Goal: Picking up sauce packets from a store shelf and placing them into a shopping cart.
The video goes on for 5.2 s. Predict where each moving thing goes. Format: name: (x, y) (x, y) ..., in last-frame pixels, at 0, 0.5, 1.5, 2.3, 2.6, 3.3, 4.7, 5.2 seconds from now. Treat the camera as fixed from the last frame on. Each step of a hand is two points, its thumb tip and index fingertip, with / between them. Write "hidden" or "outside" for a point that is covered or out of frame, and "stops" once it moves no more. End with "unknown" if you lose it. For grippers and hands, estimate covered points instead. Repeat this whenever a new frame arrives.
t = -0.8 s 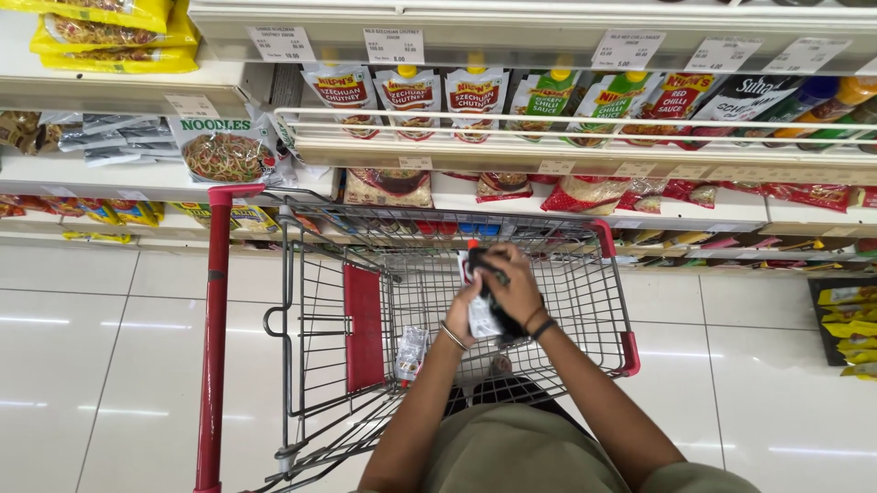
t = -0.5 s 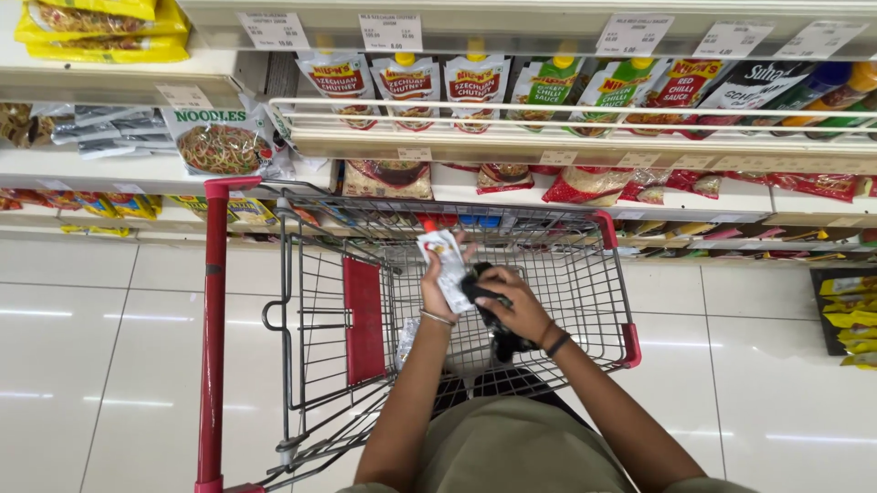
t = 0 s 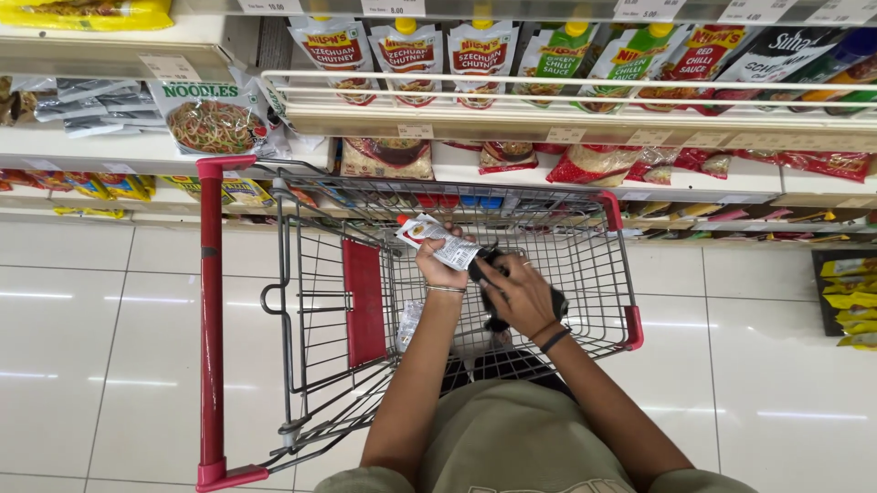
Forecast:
white green chilli sauce pouch with red cap: (438, 242) (453, 243) (506, 267) (563, 255) (577, 262) (555, 252) (531, 219) (561, 209)
black patterned cloth: (514, 290) (534, 277) (571, 247) (638, 229) (652, 240) (644, 275) stops
left hand: (440, 242)/(445, 226) (466, 251)/(459, 220) (510, 281)/(514, 259) (569, 256)/(559, 236) (583, 261)/(580, 247) (557, 281)/(541, 243) (522, 267)/(523, 235) (537, 254)/(511, 210)
right hand: (483, 290)/(474, 265) (543, 249)/(536, 233) (578, 245)/(579, 237) (630, 245)/(644, 228) (613, 249)/(620, 234) (562, 248)/(560, 236) (550, 251)/(548, 225) (561, 231)/(564, 206)

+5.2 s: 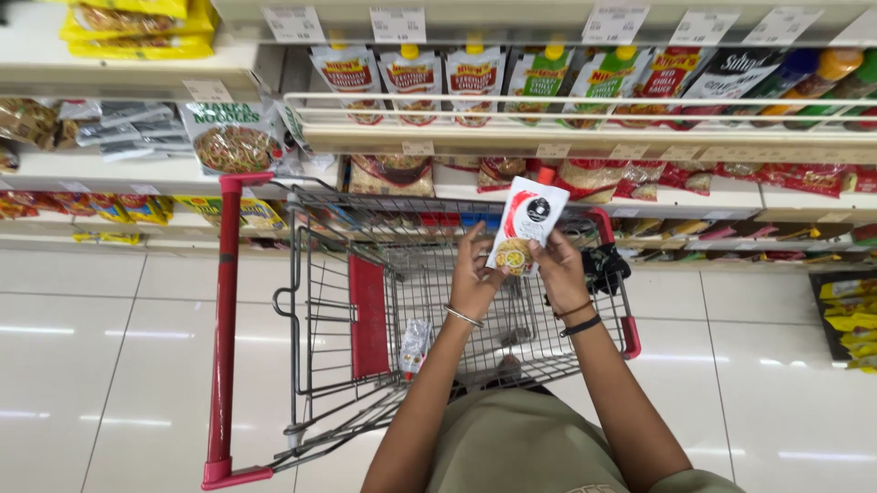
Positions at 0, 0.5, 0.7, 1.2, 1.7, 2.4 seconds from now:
white green chilli sauce pouch with red cap: (528, 223) (539, 29) outside outside outside outside
left hand: (508, 266)/(484, 225) (519, 121)/(486, 65) outside unknown
right hand: (532, 245)/(535, 222) (550, 112)/(587, 49) outside outside outside outside

